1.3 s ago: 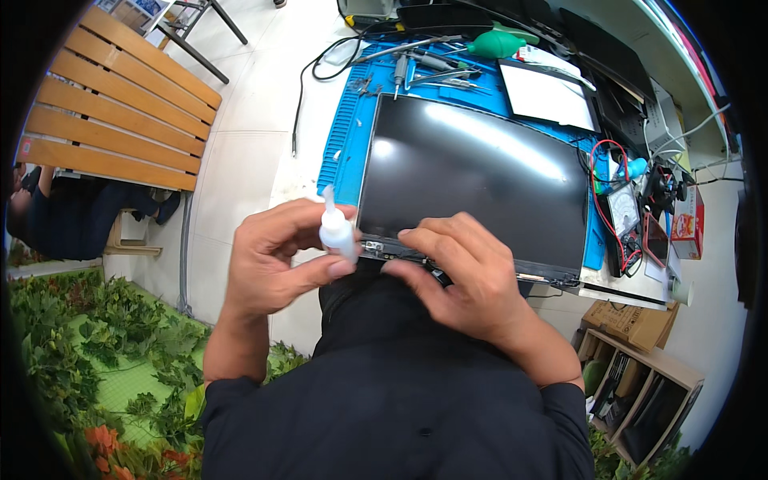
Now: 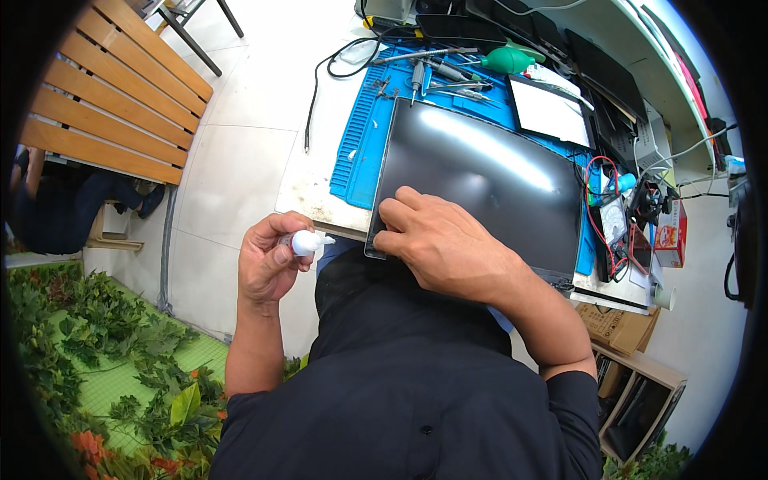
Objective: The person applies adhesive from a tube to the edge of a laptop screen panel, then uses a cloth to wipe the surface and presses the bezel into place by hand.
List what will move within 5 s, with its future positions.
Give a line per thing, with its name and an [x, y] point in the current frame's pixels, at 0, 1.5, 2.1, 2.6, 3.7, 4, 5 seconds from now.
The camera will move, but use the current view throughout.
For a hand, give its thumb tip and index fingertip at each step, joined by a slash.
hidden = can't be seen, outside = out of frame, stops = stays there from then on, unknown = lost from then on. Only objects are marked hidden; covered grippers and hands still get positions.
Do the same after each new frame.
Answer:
small white glue bottle: [307, 242] [267, 212] [271, 218] [312, 228] [330, 239] stops
left hand: [280, 252]/[299, 225] [255, 220]/[267, 186] [256, 222]/[268, 182] [298, 229]/[298, 198] [339, 249]/[319, 212] stops
right hand: [402, 253]/[392, 245] [616, 285]/[619, 286] [639, 282]/[639, 289] [442, 287]/[444, 268] [402, 269]/[404, 261] stops

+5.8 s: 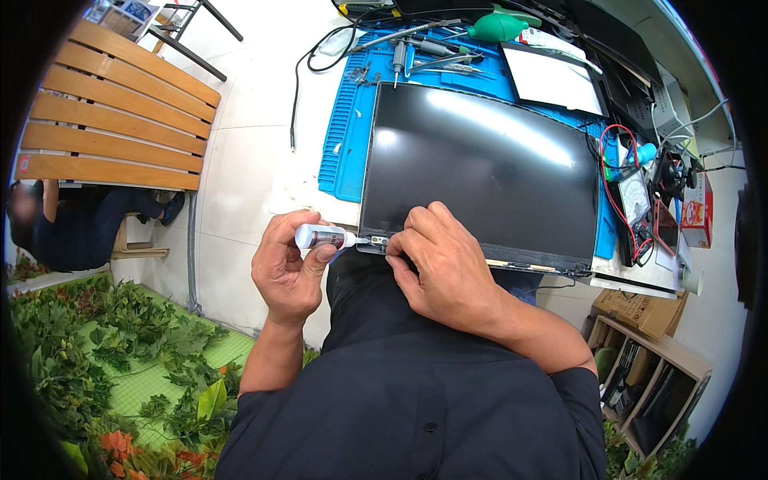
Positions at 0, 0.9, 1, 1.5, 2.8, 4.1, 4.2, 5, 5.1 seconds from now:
right hand: [400, 263]/[401, 255] [400, 263]/[401, 255] [400, 263]/[401, 255] [398, 265]/[401, 256] [402, 262]/[404, 253] [403, 253]/[408, 248] [402, 253]/[408, 247] [404, 254]/[409, 240] [404, 255]/[409, 241]

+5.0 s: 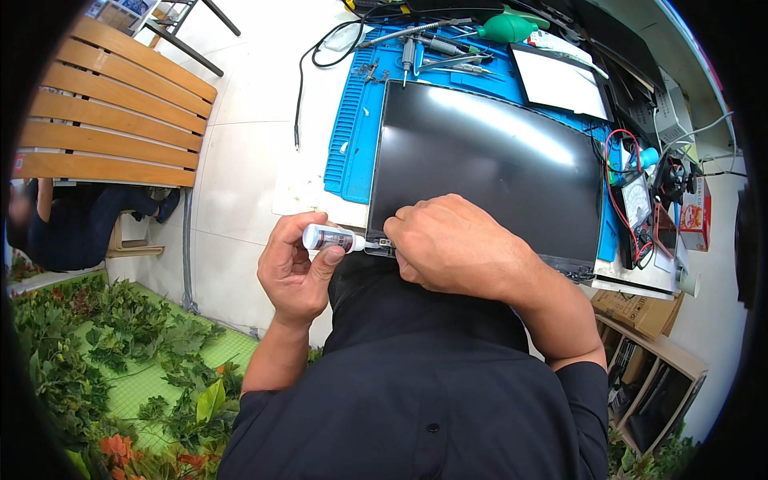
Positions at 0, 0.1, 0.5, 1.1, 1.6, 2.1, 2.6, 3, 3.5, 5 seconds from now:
small white glue bottle: [331, 239] [331, 240] [336, 244] [338, 246] [338, 249] [339, 250] [338, 251] [333, 248] [331, 247] [357, 267]
left hand: [340, 247]/[319, 215] [341, 248]/[319, 216] [345, 255]/[323, 221] [348, 257]/[326, 222] [351, 260]/[326, 223] [354, 263]/[328, 225] [351, 264]/[327, 228] [346, 258]/[322, 225] [342, 256]/[318, 225] [378, 275]/[356, 246]

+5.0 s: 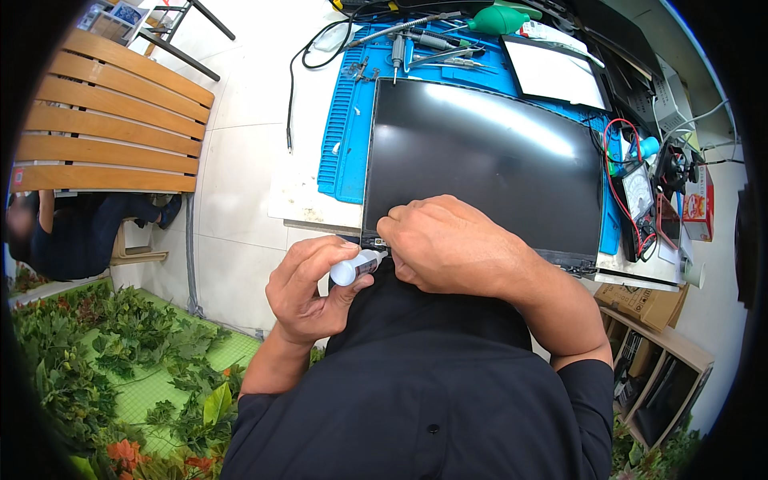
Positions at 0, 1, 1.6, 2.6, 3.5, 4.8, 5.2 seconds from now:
small white glue bottle: [353, 268] [352, 268] [349, 257] [357, 263] [307, 233] [334, 253] [332, 251]
left hand: [374, 275]/[351, 247] [375, 276]/[348, 246] [371, 268]/[343, 234] [379, 272]/[353, 240] [287, 240]/[289, 202] [343, 260]/[315, 228] [342, 259]/[316, 230]

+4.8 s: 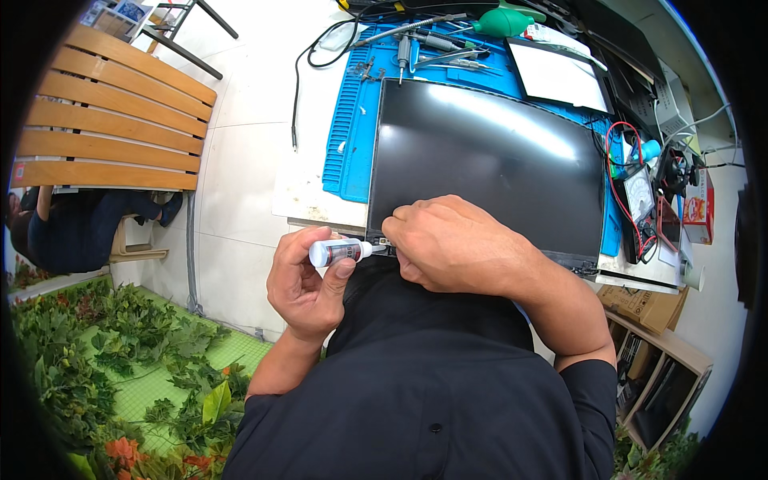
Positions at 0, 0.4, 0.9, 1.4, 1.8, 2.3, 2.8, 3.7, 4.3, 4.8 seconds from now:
small white glue bottle: [338, 252] [336, 250] [323, 241] [334, 248] [329, 246] [319, 235] [320, 234] [308, 231] [303, 220] [461, 131]
left hand: [347, 259]/[319, 226] [346, 258]/[320, 228] [326, 247]/[303, 218] [345, 254]/[317, 224] [342, 253]/[314, 222] [313, 240]/[301, 208] [308, 238]/[305, 207] [273, 226]/[291, 192] [267, 221]/[304, 195] [442, 139]/[482, 92]
right hand: [410, 256]/[413, 241] [411, 256]/[412, 242] [410, 258]/[414, 242] [410, 256]/[413, 243] [409, 257]/[412, 243] [409, 257]/[413, 241] [411, 250]/[417, 241] [459, 246]/[465, 241] [485, 297]/[501, 287] [563, 291]/[582, 286]

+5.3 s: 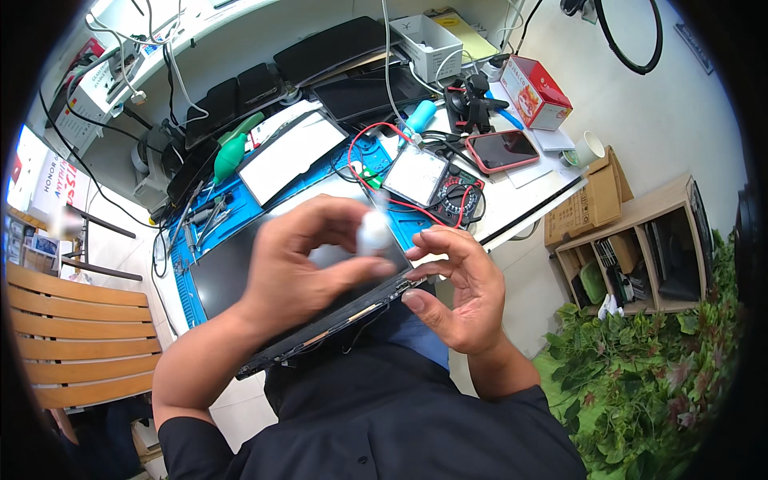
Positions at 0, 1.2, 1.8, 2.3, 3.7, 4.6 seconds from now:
small white glue bottle: [373, 235] [490, 187] [458, 198] [448, 206] [370, 251] [372, 251]
left hand: [380, 269]/[367, 218] [155, 240]/[155, 232] [182, 219]/[186, 210] [174, 207]/[176, 196] [204, 369]/[204, 361] [226, 382]/[225, 372]
right hand: [407, 290]/[424, 236] [481, 196]/[484, 165] [442, 210]/[452, 179] [432, 218]/[442, 192] [362, 269]/[358, 232] [363, 268]/[361, 231]

